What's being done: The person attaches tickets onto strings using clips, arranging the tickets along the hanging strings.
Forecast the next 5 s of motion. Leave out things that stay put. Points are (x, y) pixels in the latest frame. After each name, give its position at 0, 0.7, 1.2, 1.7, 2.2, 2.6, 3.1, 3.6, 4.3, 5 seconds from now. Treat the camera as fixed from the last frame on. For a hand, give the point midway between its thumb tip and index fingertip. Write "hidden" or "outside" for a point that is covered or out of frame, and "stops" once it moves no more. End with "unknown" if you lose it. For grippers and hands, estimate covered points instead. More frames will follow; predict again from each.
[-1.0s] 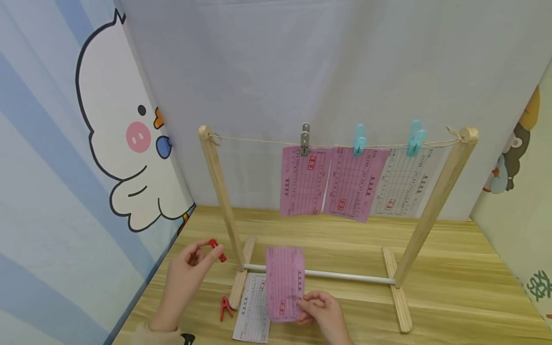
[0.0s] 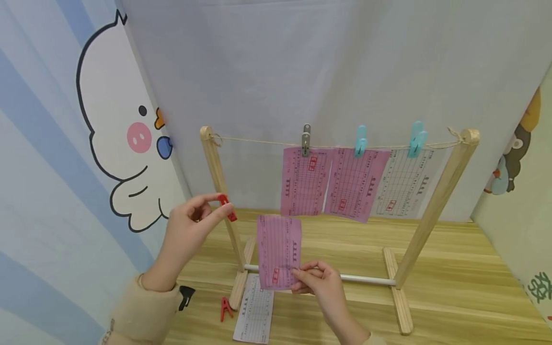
pink paper ticket: (279, 252) (273, 229) (272, 213) (270, 196) (271, 188) (273, 185) (273, 186) (272, 184) (270, 180) (270, 180)
red plastic clip: (228, 208) (243, 174) (251, 154) (262, 134) (268, 131) (268, 136) stops
left hand: (229, 203) (244, 169) (253, 147) (264, 125) (270, 119) (271, 125) (274, 131) (273, 131) (243, 127) (233, 180)
right hand: (291, 265) (289, 244) (287, 230) (287, 215) (287, 207) (286, 204) (287, 204) (285, 204) (289, 216) (291, 241)

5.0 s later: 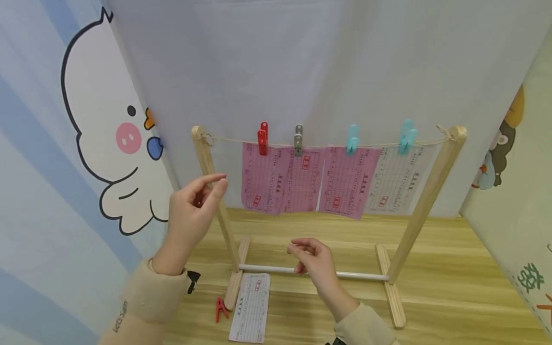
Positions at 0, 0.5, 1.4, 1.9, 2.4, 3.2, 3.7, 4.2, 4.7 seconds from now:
left hand: (226, 180) (230, 213) (228, 256) (223, 274) (217, 286) (225, 299) (223, 302) (216, 306) (214, 307)
right hand: (286, 240) (278, 266) (275, 294) (270, 305) (265, 312) (258, 311) (260, 312) (266, 312) (269, 310)

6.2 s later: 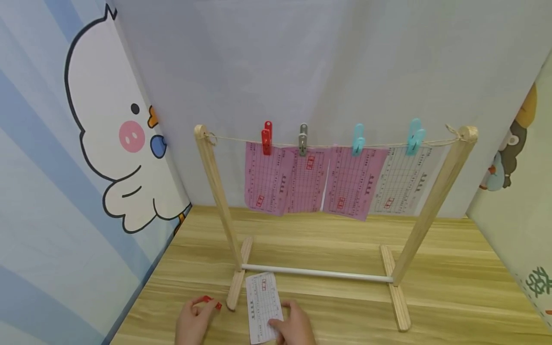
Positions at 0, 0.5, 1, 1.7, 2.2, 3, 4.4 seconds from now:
white paper ticket: (265, 308) (273, 310) (272, 296) (262, 271) (251, 246) (246, 207) (240, 178)
red plastic clip: (212, 303) (216, 298) (206, 276) (199, 249) (198, 221) (208, 157) (228, 130)
left hand: (211, 290) (212, 285) (202, 264) (198, 237) (197, 211) (206, 149) (231, 119)
right hand: (273, 305) (279, 316) (279, 307) (272, 279) (264, 259) (259, 226) (250, 196)

